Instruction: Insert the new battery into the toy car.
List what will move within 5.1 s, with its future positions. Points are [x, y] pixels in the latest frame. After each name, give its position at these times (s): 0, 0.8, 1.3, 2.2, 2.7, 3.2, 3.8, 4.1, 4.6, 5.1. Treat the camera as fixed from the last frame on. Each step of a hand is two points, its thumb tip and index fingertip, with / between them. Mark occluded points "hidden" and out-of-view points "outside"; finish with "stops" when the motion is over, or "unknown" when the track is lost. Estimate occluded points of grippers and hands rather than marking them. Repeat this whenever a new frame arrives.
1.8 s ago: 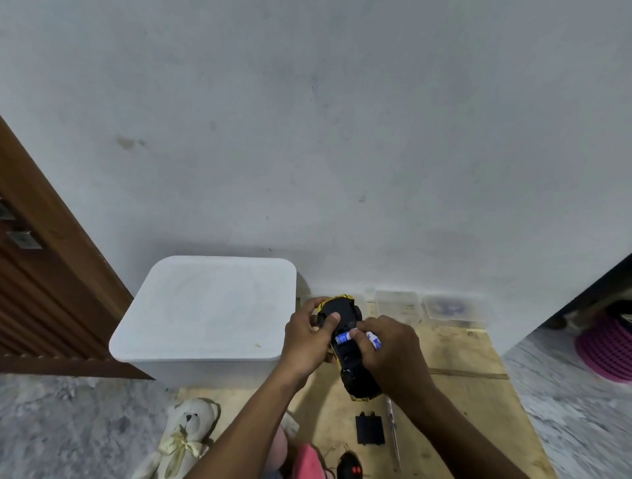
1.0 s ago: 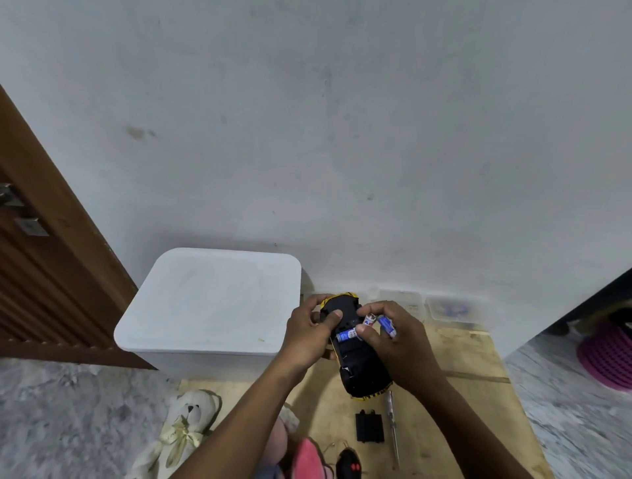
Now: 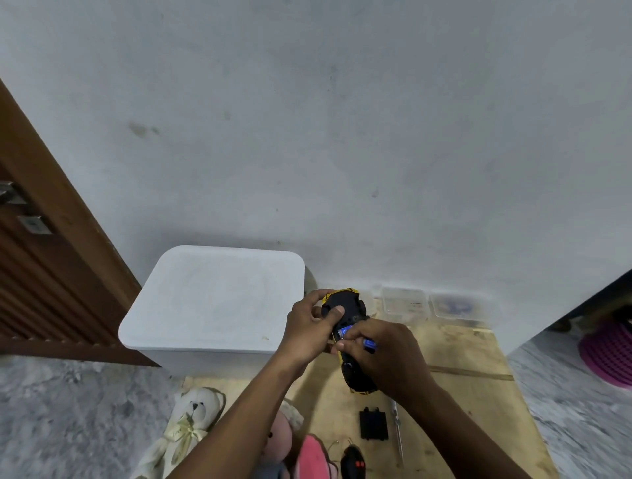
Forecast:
yellow toy car with black underside: [354, 341] [351, 344] [351, 340] [351, 338] [356, 338] [361, 335] [358, 327] [353, 326] [347, 324] [345, 327]
blue and white battery: [347, 330] [347, 333] [346, 328] [348, 327] [353, 326] [360, 321] [354, 314] [349, 314] [344, 314] [343, 316]
blue and white battery: [349, 339] [350, 343] [349, 337] [351, 336] [355, 335] [363, 330] [357, 324] [352, 323] [346, 323] [345, 325]
blue and white battery: [367, 344] [382, 335] [365, 333] [355, 346] [358, 345] [365, 339] [360, 333] [355, 332] [348, 332] [347, 335]
black battery cover: [373, 424] [373, 424] [373, 424] [373, 424] [373, 424] [373, 424] [373, 424] [373, 424] [375, 421] [373, 389]
left hand: [341, 307]/[341, 293] [336, 310]/[336, 293] [335, 306]/[334, 291] [335, 305]/[335, 290] [344, 309]/[341, 284] [355, 326]/[343, 282] [342, 321]/[340, 286] [338, 321]/[335, 285] [332, 320]/[331, 285] [331, 322]/[330, 285]
right hand: [340, 341]/[342, 340] [369, 331]/[357, 310] [358, 338]/[372, 326] [361, 341]/[368, 348] [365, 339]/[373, 336] [378, 331]/[381, 325] [403, 322]/[390, 322] [378, 408]/[377, 386] [376, 430]/[374, 404] [381, 392]/[377, 381]

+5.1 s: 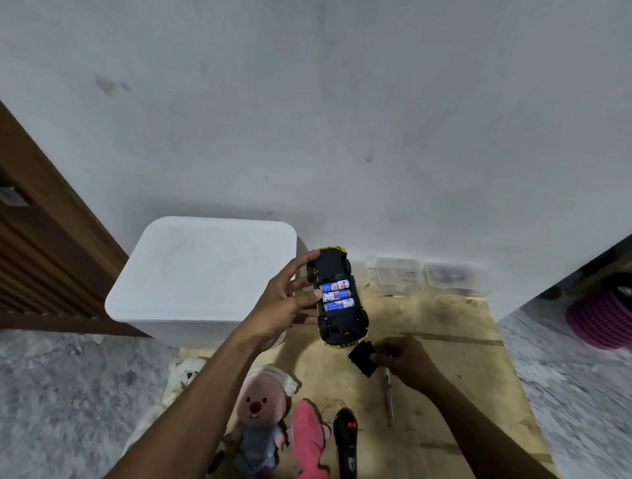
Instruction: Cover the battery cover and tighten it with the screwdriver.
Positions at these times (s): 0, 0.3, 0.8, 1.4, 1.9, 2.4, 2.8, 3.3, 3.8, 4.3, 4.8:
black battery cover: [364, 358] [376, 327] [371, 285] [340, 303] [342, 305] [342, 306] [344, 302] [340, 305] [337, 302] [336, 302] [342, 308]
left hand: [323, 292]/[322, 255] [315, 290]/[321, 254] [312, 285]/[324, 249] [318, 286]/[330, 250] [322, 286]/[331, 250] [323, 290]/[333, 250] [323, 291]/[334, 250] [333, 293]/[332, 255] [331, 283]/[329, 251] [332, 284]/[329, 251] [313, 298]/[335, 260]
right hand: [373, 359]/[370, 349] [388, 315]/[385, 310] [390, 267]/[385, 261] [351, 275]/[343, 271] [347, 285]/[348, 261] [349, 291]/[351, 273] [349, 285]/[353, 269] [345, 289]/[349, 274] [345, 289]/[347, 272] [333, 297]/[342, 269] [342, 302]/[343, 283]

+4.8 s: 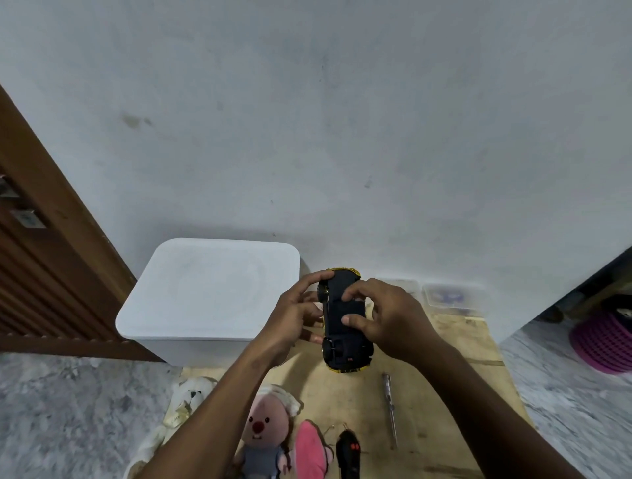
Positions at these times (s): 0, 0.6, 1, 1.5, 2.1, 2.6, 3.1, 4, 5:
yellow toy car with black underside: [345, 320] [346, 316] [346, 316] [348, 317] [351, 316] [352, 318] [342, 315] [331, 310] [339, 319]
black battery cover: [345, 318] [346, 315] [345, 316] [349, 318] [352, 317] [351, 319] [343, 316] [332, 310] [341, 317]
clear-handled screwdriver: [390, 408] [390, 408] [390, 408] [390, 408] [390, 408] [390, 408] [390, 408] [390, 405] [375, 258]
left hand: [316, 315]/[337, 278] [319, 314]/[337, 273] [338, 305]/[335, 271] [341, 311]/[339, 274] [343, 310]/[340, 272] [341, 316]/[342, 276] [339, 305]/[337, 272] [326, 297]/[327, 267] [335, 302]/[349, 290]
right hand: [344, 318]/[345, 299] [346, 314]/[345, 296] [350, 307]/[353, 290] [359, 299]/[357, 297] [364, 298]/[361, 295] [363, 299]/[364, 296] [365, 293]/[365, 287] [385, 382]/[385, 373] [377, 262]/[394, 219]

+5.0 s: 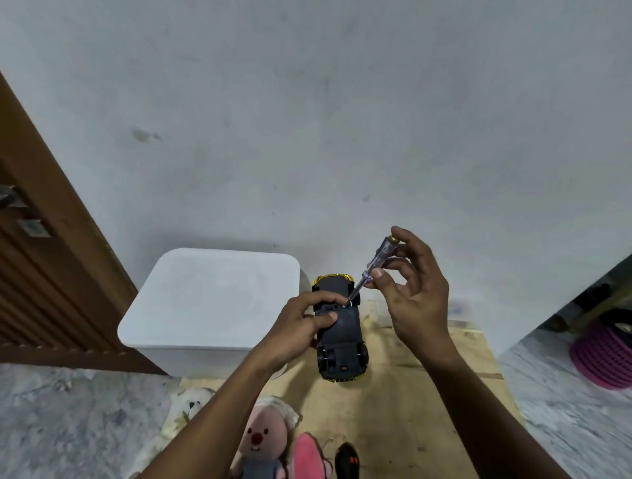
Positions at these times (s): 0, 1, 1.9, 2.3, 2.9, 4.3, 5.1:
yellow toy car with black underside: [339, 328] [337, 329] [332, 336] [330, 345] [327, 361] [321, 360] [317, 360]
black battery cover: [340, 326] [338, 327] [333, 335] [331, 342] [327, 360] [322, 358] [318, 358]
clear-handled screwdriver: [373, 268] [359, 275] [344, 294] [342, 301] [340, 320] [330, 322] [329, 318]
left hand: [335, 312]/[348, 300] [333, 313]/[345, 303] [329, 321]/[342, 312] [325, 329]/[336, 319] [321, 347]/[332, 336] [315, 345]/[326, 335] [311, 345]/[322, 336]
right hand: [375, 272]/[392, 231] [364, 282]/[369, 244] [349, 296]/[353, 271] [349, 303]/[355, 276] [343, 319]/[354, 295] [336, 317]/[342, 292] [332, 315]/[343, 292]

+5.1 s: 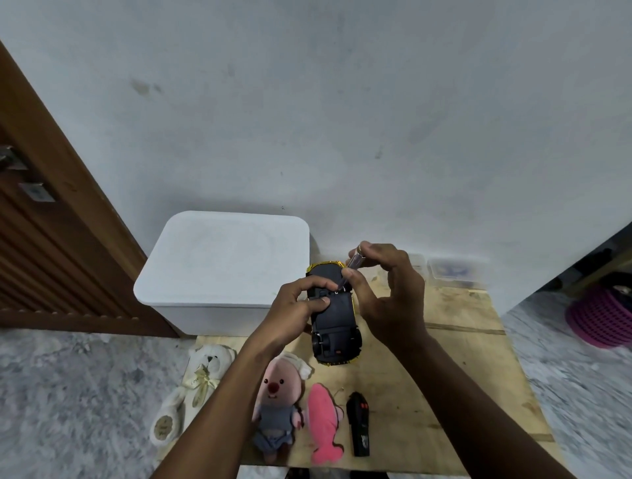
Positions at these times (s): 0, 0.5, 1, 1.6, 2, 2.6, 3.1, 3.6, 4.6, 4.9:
yellow toy car with black underside: [333, 313] [332, 312] [330, 310] [332, 309] [337, 311] [346, 304] [343, 310] [348, 317] [363, 325] [355, 328]
black battery cover: [334, 311] [333, 310] [331, 308] [333, 307] [338, 309] [351, 303] hidden hidden hidden hidden
clear-handled screwdriver: [352, 267] [347, 268] [344, 268] [350, 265] [364, 261] [390, 251] [400, 250] [402, 252] [432, 253] [444, 257]
left hand: [326, 300]/[338, 291] [326, 299]/[336, 289] [323, 298]/[333, 288] [324, 297]/[333, 286] [329, 298]/[336, 284] [346, 308]/[335, 272] [361, 317]/[343, 276] [370, 321]/[353, 271] [390, 311]/[367, 280] [372, 311]/[360, 291]
right hand: [349, 269]/[363, 244] [353, 265]/[360, 243] [349, 267]/[354, 244] [351, 267]/[361, 243] [364, 261]/[380, 233] [391, 250]/[418, 222] [402, 251]/[431, 222] [404, 252]/[434, 223] [432, 251]/[465, 222] [446, 255]/[470, 233]

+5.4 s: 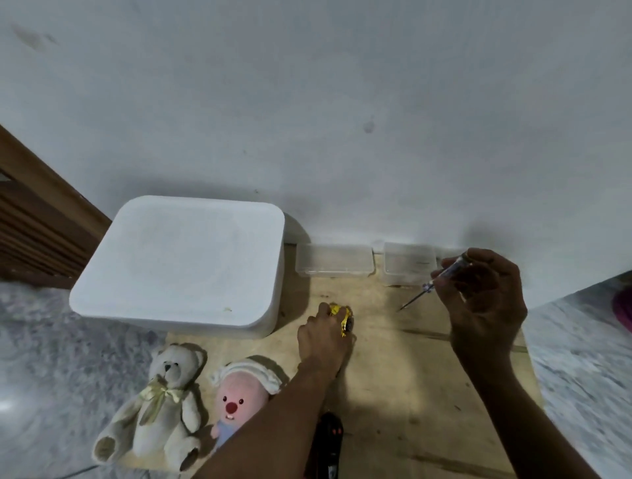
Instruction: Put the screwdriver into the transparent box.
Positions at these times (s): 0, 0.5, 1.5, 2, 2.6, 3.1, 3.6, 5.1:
clear-handled screwdriver: [434, 282] [416, 284] [364, 258] [349, 263] [351, 254] [340, 267] [332, 259] [338, 268]
long transparent box with lid: [335, 260] [335, 260] [335, 260] [335, 258] [337, 256] [341, 247] [341, 247] [338, 259]
left hand: [355, 332]/[346, 311] [353, 333]/[344, 317] [327, 272]/[326, 251] [317, 275]/[321, 255] [317, 260]/[322, 249] [320, 234]/[327, 224] [316, 234]/[326, 225] [310, 266]/[323, 252]
right hand: [436, 278]/[471, 252] [416, 281]/[445, 255] [357, 270]/[356, 254] [349, 278]/[351, 261] [352, 277]/[350, 248] [346, 272]/[335, 259] [341, 265]/[328, 257] [354, 274]/[350, 259]

